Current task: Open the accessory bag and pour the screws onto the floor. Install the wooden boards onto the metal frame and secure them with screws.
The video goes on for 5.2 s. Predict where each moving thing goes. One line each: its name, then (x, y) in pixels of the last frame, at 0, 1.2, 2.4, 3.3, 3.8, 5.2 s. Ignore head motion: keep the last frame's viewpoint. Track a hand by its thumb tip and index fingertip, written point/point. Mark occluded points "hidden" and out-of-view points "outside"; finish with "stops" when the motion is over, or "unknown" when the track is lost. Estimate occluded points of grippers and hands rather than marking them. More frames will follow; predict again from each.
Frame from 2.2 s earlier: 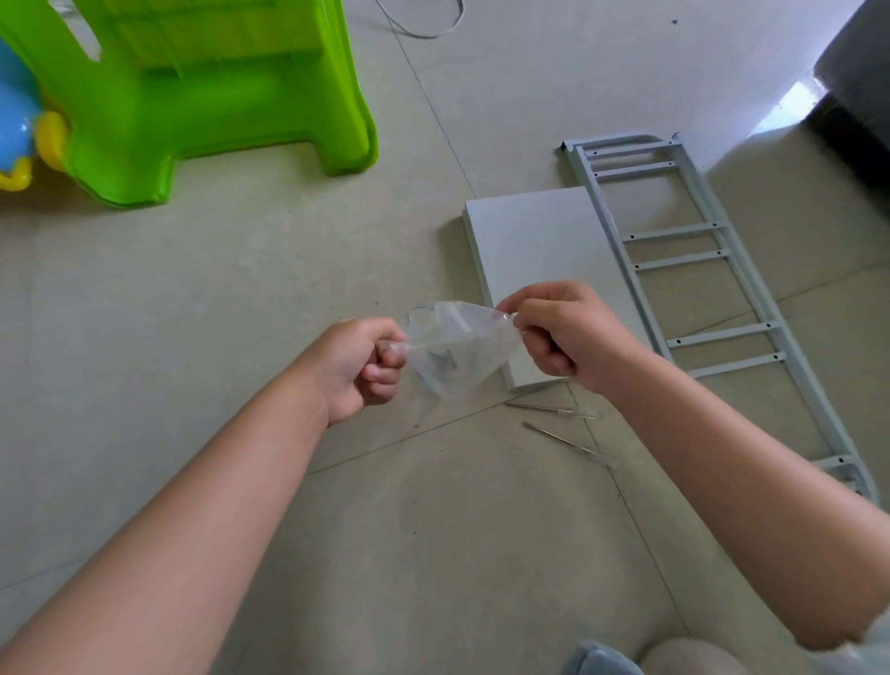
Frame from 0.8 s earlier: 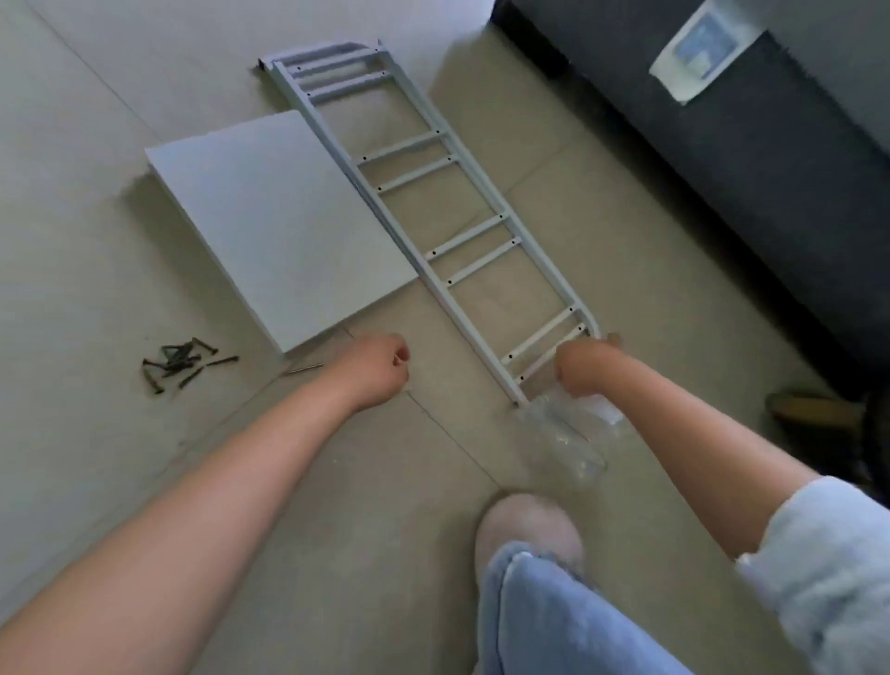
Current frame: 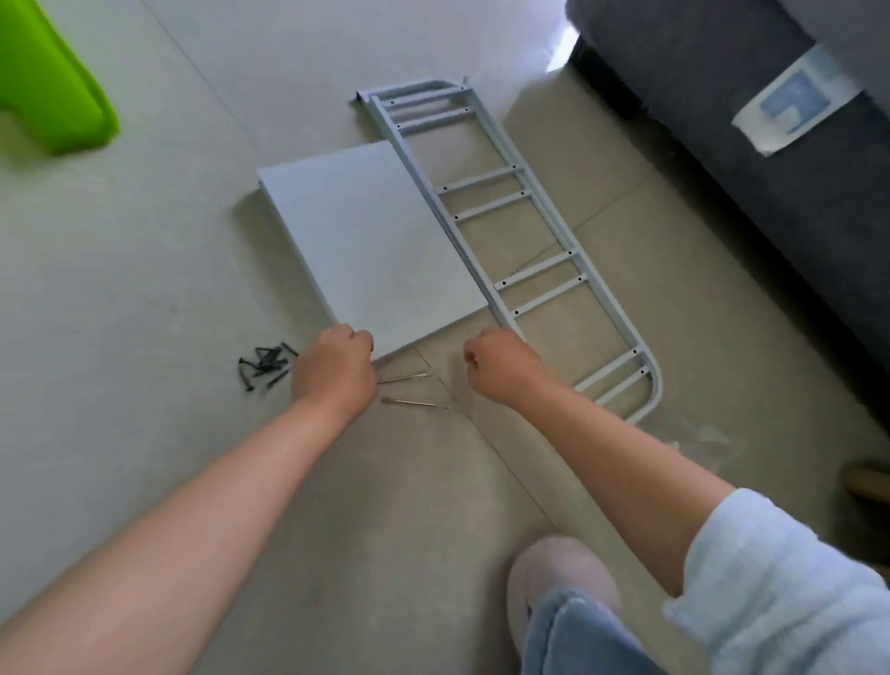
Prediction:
white metal ladder frame: (512, 234) (512, 234) (512, 234) (546, 147) outside outside
clear-handled screwdriver: (409, 377) (311, 323) hidden (278, 281) stops
left hand: (355, 350)/(360, 342) (212, 400)/(218, 389) (344, 219)/(345, 218) (395, 68)/outside outside outside
right hand: (482, 358)/(471, 356) (348, 338)/(333, 328) (487, 288)/(487, 273) (499, 191)/(496, 162) outside outside

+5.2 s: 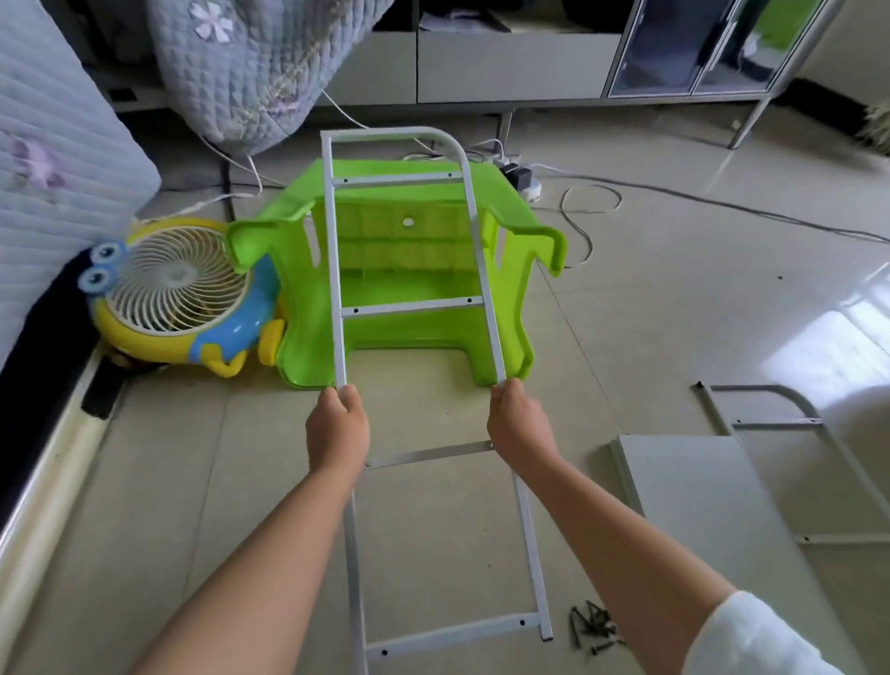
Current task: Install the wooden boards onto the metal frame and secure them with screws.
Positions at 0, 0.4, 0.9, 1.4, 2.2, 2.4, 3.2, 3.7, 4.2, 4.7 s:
white metal ladder frame: (424, 383) (480, 368) (439, 406) (428, 424) (427, 435) stops
white wooden board: (723, 536) (723, 536) (723, 536) (723, 536) (723, 536) (723, 536) (716, 547) (706, 495) (670, 465) (696, 469)
left hand: (338, 382)/(343, 404) (406, 374)/(408, 389) (363, 404)/(363, 421) (356, 426)/(353, 445) (445, 469)/(434, 449) (520, 491)/(518, 477) (659, 577)/(645, 574) (633, 457)/(588, 451) (579, 427)/(598, 421) (448, 520)/(454, 499)
right hand: (500, 390)/(500, 403) (555, 369)/(550, 381) (508, 420)/(510, 435) (499, 437)/(501, 447) (564, 467)/(567, 471) (668, 503)/(679, 489) (758, 575)/(791, 576) (790, 497)/(809, 503) (724, 381)/(733, 364) (719, 392)/(756, 388)

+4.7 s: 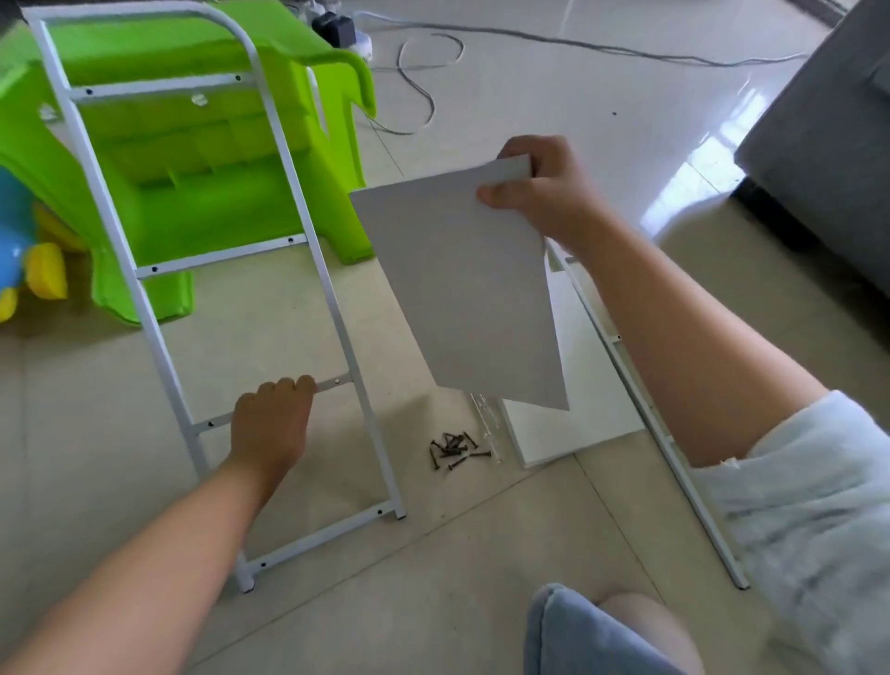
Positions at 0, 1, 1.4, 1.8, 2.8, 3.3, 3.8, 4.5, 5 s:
white metal ladder frame: (248, 327) (142, 139) (158, 172) (149, 170) (176, 167) (169, 170) (162, 168) (174, 165) (176, 174)
white wooden board: (476, 285) (232, 277) (221, 307) (216, 303) (217, 305) (194, 311) (192, 312) (222, 313) (230, 312)
left hand: (291, 401)/(300, 382) (154, 166)/(159, 159) (189, 219)/(195, 208) (190, 232)/(171, 245) (109, 254)/(93, 254) (74, 268)/(43, 288) (58, 270)/(39, 285) (186, 241)/(172, 225) (197, 230)/(199, 242)
right hand: (476, 204)/(500, 190) (295, 212)/(285, 193) (297, 252)/(285, 236) (259, 261)/(248, 209) (302, 208)/(301, 201) (301, 221)/(310, 223) (302, 215)/(310, 214) (302, 220)/(306, 212) (322, 182)/(312, 149)

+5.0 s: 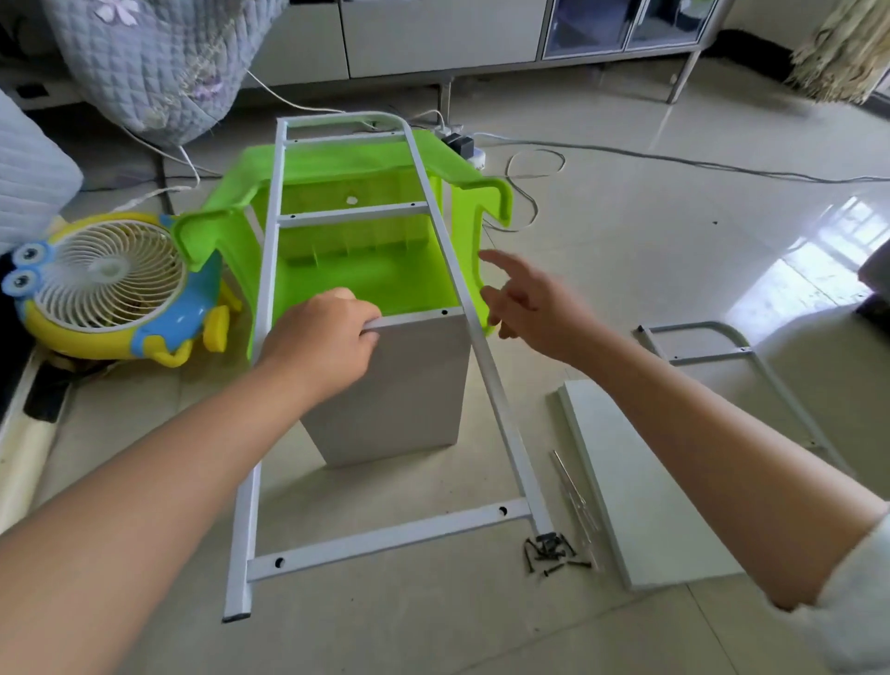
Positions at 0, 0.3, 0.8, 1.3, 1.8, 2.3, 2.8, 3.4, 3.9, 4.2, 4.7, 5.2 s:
clear-handled screwdriver: (581, 526) (581, 526) (581, 526) (581, 526) (581, 526) (581, 526) (581, 526) (581, 526) (575, 505) (566, 494) (530, 380) (509, 235)
black screw: hidden hidden hidden hidden (462, 275) (446, 313) stops
left hand: (373, 319)/(369, 328) (376, 320)/(374, 319) (388, 285)/(361, 330) (357, 290)/(343, 313) (367, 287)/(340, 299) (375, 293)/(342, 274) (373, 292)/(342, 276) (366, 295)/(341, 290) (362, 293)/(345, 304) (361, 294)/(349, 305) (366, 298)/(355, 315) (367, 295)/(356, 334)
right hand: (480, 288)/(470, 259) (546, 508)/(547, 500) (527, 531)/(535, 535) (514, 476)/(512, 489) (470, 259)/(461, 248) (450, 296)/(437, 292) (449, 306)/(438, 306) (551, 425)/(559, 441) (603, 531)/(591, 526) (596, 521)/(584, 512) (545, 377)/(528, 384) (534, 203)/(527, 179)

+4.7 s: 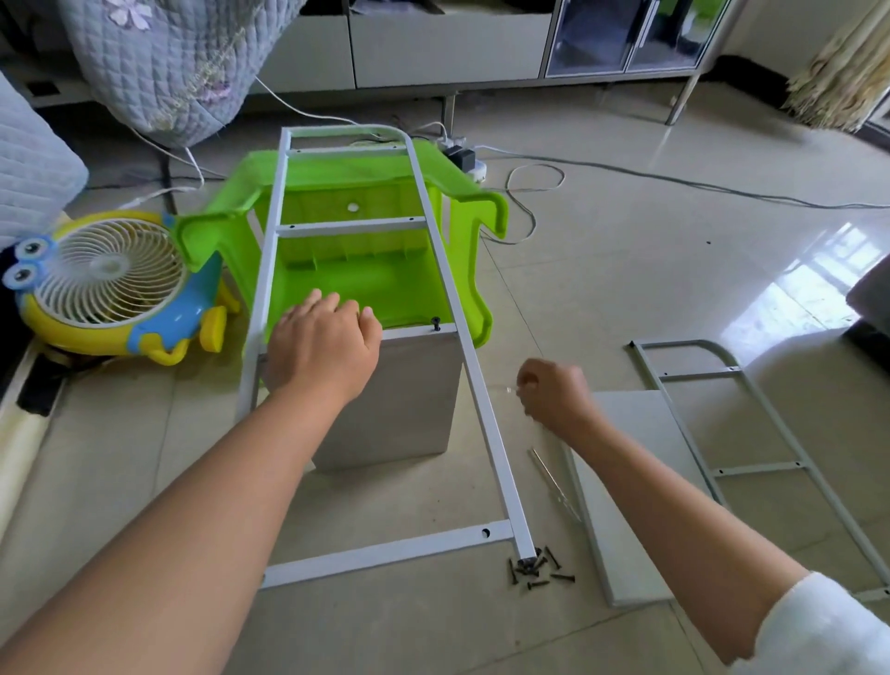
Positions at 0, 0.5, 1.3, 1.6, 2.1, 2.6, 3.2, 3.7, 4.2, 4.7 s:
clear-handled screwdriver: (517, 390) (486, 242) (440, 231) (426, 213) (404, 225) (415, 218) (431, 227) (434, 218) (429, 215) (422, 214)
left hand: (359, 304)/(349, 319) (360, 301)/(349, 338) (371, 293)/(352, 297) (348, 304)/(281, 260) (346, 307)/(278, 273) stops
right hand: (533, 388)/(516, 393) (523, 219)/(518, 195) (485, 222)/(480, 195) (486, 226)/(480, 191) (481, 228)/(474, 199) (450, 220)/(456, 201) (454, 230)/(458, 215) (459, 197)/(435, 194) (418, 207)/(474, 207) (458, 189)/(449, 199)

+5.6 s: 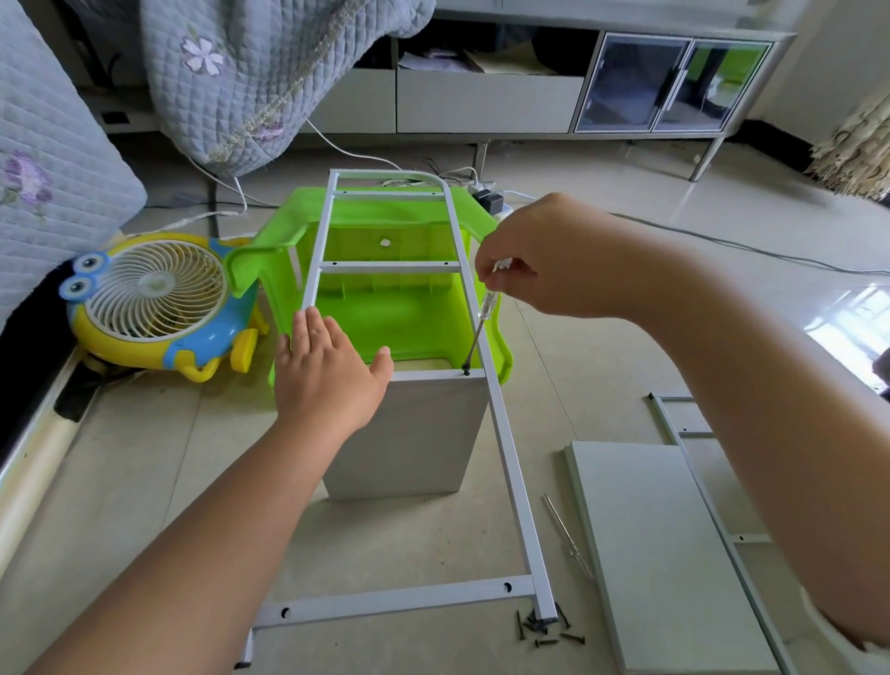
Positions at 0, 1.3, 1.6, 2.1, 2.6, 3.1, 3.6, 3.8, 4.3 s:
clear-handled screwdriver: (487, 309) (480, 319) (478, 317) (491, 316) (499, 319) (485, 321) (490, 323) (494, 320) (479, 328)
left hand: (379, 343)/(319, 307) (379, 341)/(320, 307) (379, 341)/(319, 306) (379, 342)/(320, 307) (380, 342)/(327, 307) (379, 341)/(332, 308) (379, 343)/(335, 308) (379, 341)/(337, 309) (378, 342)/(327, 308)
right hand: (475, 260)/(465, 267) (479, 286)/(472, 281) (454, 271)/(484, 279) (475, 282)/(467, 278) (499, 315)/(493, 291) (468, 299)/(484, 292) (451, 289)/(499, 283) (488, 317)/(486, 290) (453, 295)/(482, 291)

